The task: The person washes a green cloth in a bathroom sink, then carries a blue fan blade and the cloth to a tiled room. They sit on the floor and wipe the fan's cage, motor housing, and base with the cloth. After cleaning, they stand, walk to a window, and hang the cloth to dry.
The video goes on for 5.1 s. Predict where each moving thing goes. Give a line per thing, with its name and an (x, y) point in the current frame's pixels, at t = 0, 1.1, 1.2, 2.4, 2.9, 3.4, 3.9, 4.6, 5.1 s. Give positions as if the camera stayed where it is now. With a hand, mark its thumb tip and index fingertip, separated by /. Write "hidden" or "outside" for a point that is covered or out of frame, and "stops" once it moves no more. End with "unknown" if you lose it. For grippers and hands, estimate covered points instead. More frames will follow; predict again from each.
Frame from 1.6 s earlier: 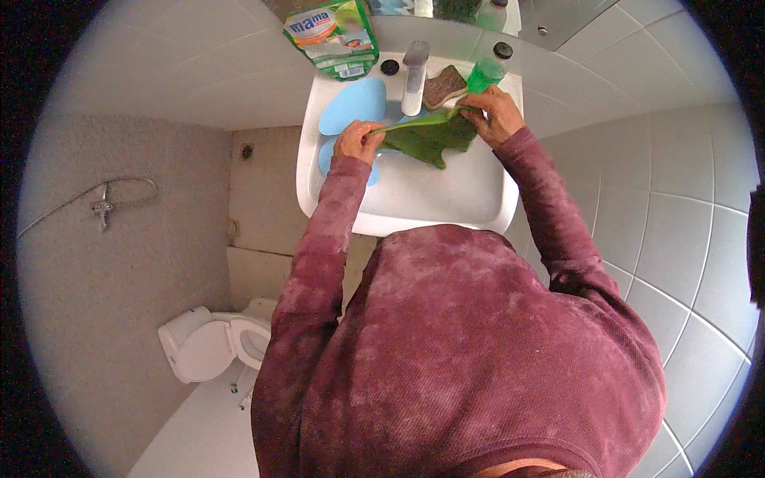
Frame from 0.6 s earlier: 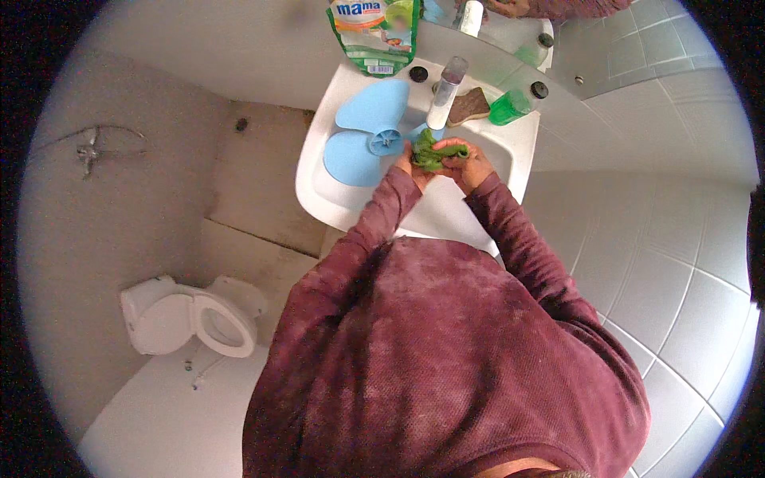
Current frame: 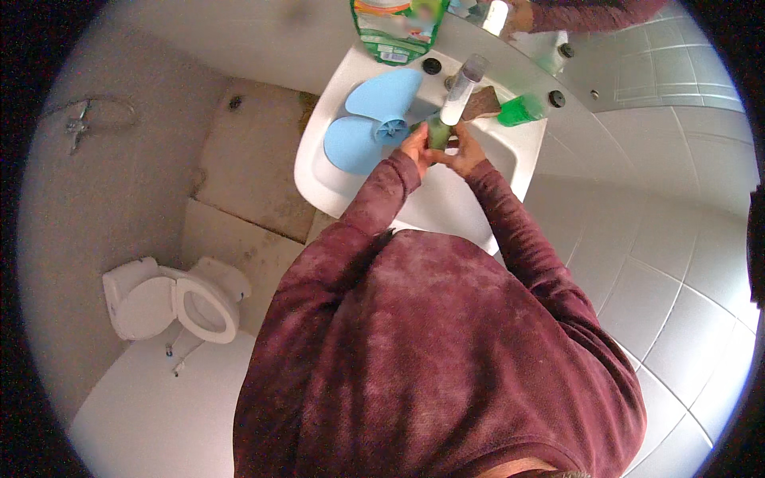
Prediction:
green cloth: (438, 134) (446, 166) (447, 166) (441, 168) (440, 151) (425, 157) (441, 165) (424, 153) (424, 155)
left hand: (424, 126)/(437, 128) (447, 179)/(446, 187) (447, 188)/(444, 194) (451, 167)/(445, 172) (385, 135)/(410, 151) (406, 142)/(411, 144) (403, 143)/(407, 140) (410, 144)/(414, 138) (419, 155)/(417, 145)
right hand: (433, 150)/(446, 123) (432, 149)/(437, 161) (432, 154)/(438, 164) (442, 145)/(451, 150) (446, 142)/(445, 131) (423, 161)/(422, 152) (437, 148)/(434, 146) (422, 152)/(429, 149) (421, 152)/(427, 156)

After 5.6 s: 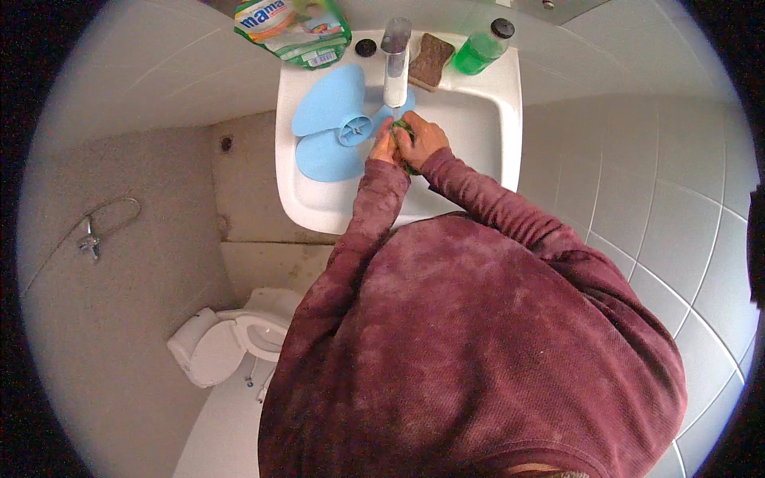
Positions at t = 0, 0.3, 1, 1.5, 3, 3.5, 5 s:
green cloth: (402, 131) (406, 144) (413, 145) (401, 149) (378, 145) (392, 134) (409, 125)
left hand: (382, 132)/(387, 121) (388, 126)/(386, 117) (390, 127)/(396, 121) (390, 127)/(401, 122) (339, 124)/(336, 125) (365, 112)/(354, 109) (411, 150)/(419, 142)
right hand: (397, 132)/(404, 130) (399, 131)/(408, 130) (402, 122)/(408, 118) (392, 135)/(397, 132) (443, 127)/(434, 122) (415, 129)/(410, 114) (417, 124)/(411, 115)

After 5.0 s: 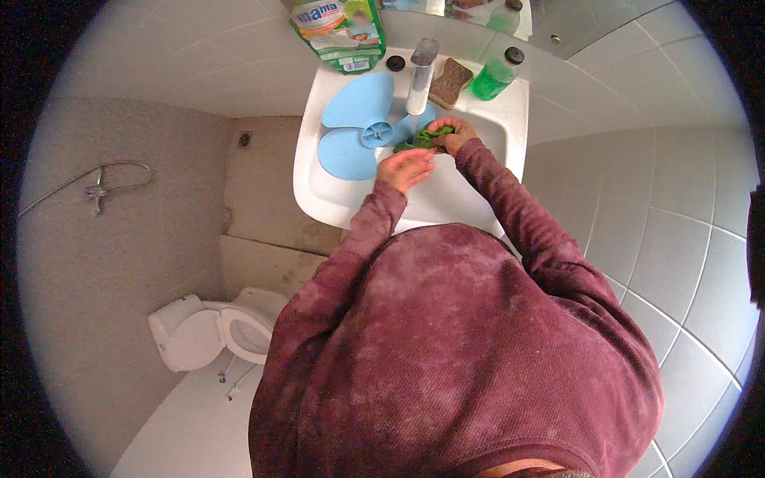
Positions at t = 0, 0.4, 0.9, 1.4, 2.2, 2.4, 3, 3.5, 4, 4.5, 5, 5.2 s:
green cloth: (423, 139) (426, 135) (417, 129) (410, 124) (421, 157) (418, 150) (418, 149) (430, 181) (431, 188) (424, 136) (426, 138) (418, 135)
left hand: (423, 159)/(431, 154) (414, 123)/(418, 121) (388, 126)/(406, 145) (406, 124)/(450, 132) (426, 151)/(432, 164) (429, 154)/(420, 171) (415, 161)/(405, 142) (438, 187)/(432, 196) (424, 193)/(415, 188) (416, 160)/(402, 126) (413, 133)/(413, 122) (403, 131)/(409, 120)
right hand: (431, 139)/(427, 130) (461, 151)/(455, 133) (427, 135)/(427, 121) (424, 122)/(425, 112) (425, 162)/(416, 136) (431, 155)/(423, 142) (423, 167)/(410, 147) (433, 177)/(420, 168) (435, 205)/(431, 197) (415, 129)/(423, 131) (437, 133)/(437, 126) (432, 126)/(434, 125)

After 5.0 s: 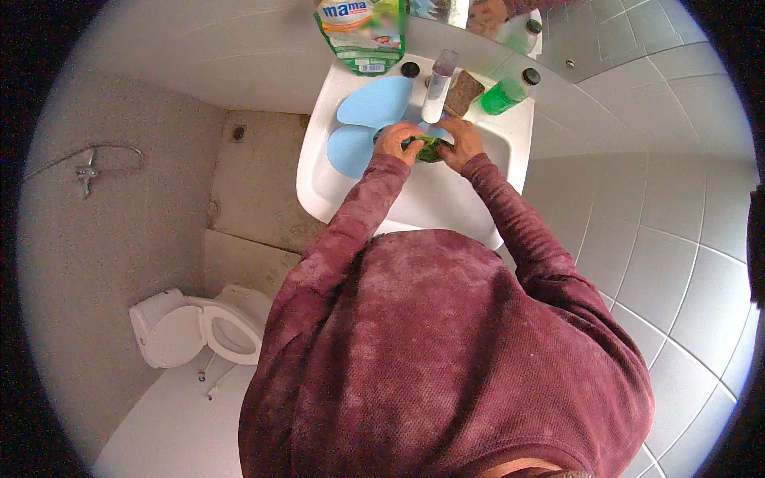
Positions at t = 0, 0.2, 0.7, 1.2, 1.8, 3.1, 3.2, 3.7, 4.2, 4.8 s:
green cloth: (428, 147) (422, 143) (434, 142) (412, 142) (420, 138) (429, 145) (426, 147) (428, 154) (429, 160) (453, 171)
left hand: (416, 142)/(417, 130) (408, 139)/(414, 129) (418, 139)/(417, 123) (377, 137)/(379, 128) (400, 143)/(424, 154) (416, 137)/(439, 138) (421, 136)/(437, 138) (427, 157)/(435, 164) (442, 189)/(433, 185) (469, 183)/(464, 192)
right hand: (438, 144)/(439, 136) (436, 136)/(437, 135) (432, 138)/(433, 128) (453, 132)/(448, 119) (424, 131)/(428, 124) (433, 159)/(438, 148) (438, 160)/(443, 149) (427, 141)/(423, 145) (425, 159)/(428, 160) (437, 163)/(445, 164)

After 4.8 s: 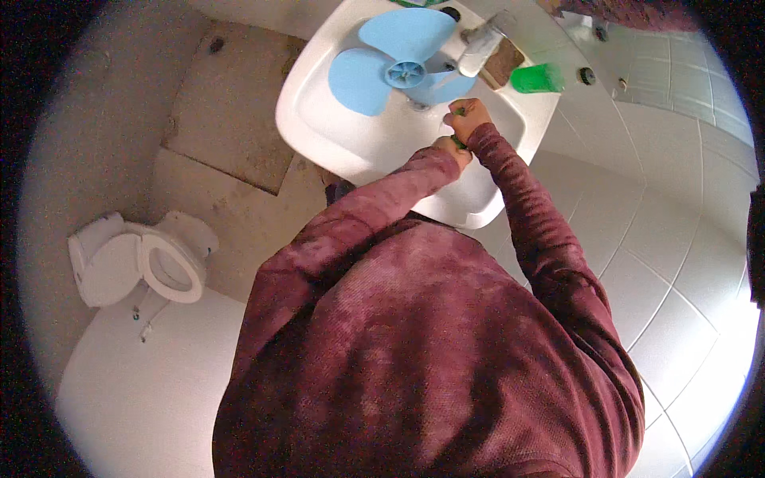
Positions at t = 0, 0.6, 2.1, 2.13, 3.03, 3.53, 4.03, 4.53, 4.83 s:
green cloth: (459, 134) (453, 119) (429, 111) (430, 114) (359, 31) (243, 49) (179, 319) (359, 296) (374, 299)
blue three-blade fan propeller: (404, 74) (404, 74) (404, 74) (404, 74) (410, 76) (352, 80) outside (237, 54) (128, 73)
left hand: (472, 152)/(463, 159) (454, 144)/(452, 148) (423, 136)/(414, 113) (419, 136)/(411, 113) (395, 45)/(366, 31) (296, 41)/(265, 44) (180, 300)/(172, 282) (351, 284)/(356, 282) (369, 297)/(373, 290)
right hand: (444, 120)/(451, 124) (449, 128)/(445, 110) (440, 115)/(439, 101) (444, 114)/(443, 98) (497, 123)/(492, 96) (401, 121)/(395, 67) outside (221, 40)/(207, 28) (155, 70)/(137, 64)

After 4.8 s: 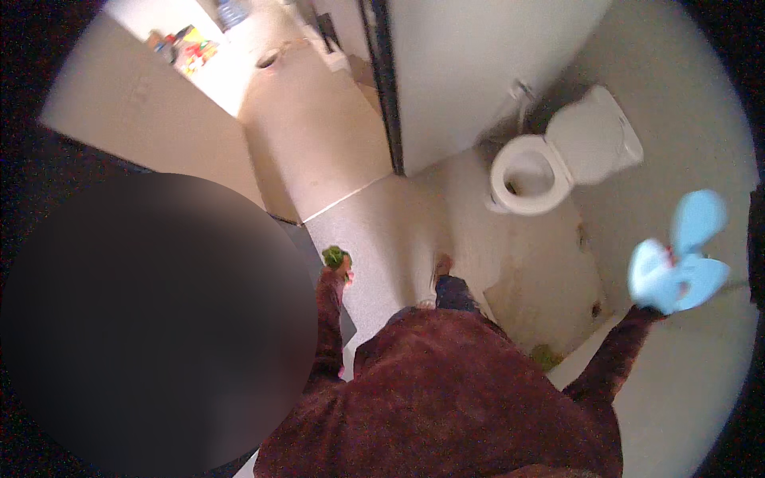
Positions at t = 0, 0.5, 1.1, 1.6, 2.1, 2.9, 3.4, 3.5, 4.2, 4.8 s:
green cloth: (335, 256) (310, 240) hidden hidden outside (236, 7) (183, 37) (186, 16) (146, 87) (143, 88)
blue three-blade fan propeller: (679, 261) (421, 146) (331, 79) (312, 67) (283, 21) outside (203, 14) (194, 21) (121, 122) (112, 117)
left hand: (344, 255)/(343, 261) (315, 240)/(302, 244) (321, 99)/(320, 100) (300, 73)/(311, 77) (282, 24)/(295, 36) outside/(249, 6) (212, 16)/(212, 20) (200, 23)/(201, 30) (120, 127)/(127, 126) (116, 118)/(118, 125)
right hand: (662, 273)/(674, 266) (436, 174)/(420, 141) (356, 86)/(325, 79) (363, 46)/(354, 47) outside (238, 1)/(230, 3) (188, 27)/(182, 31) (183, 20)/(181, 22) (147, 85)/(146, 87) (136, 100)/(138, 102)

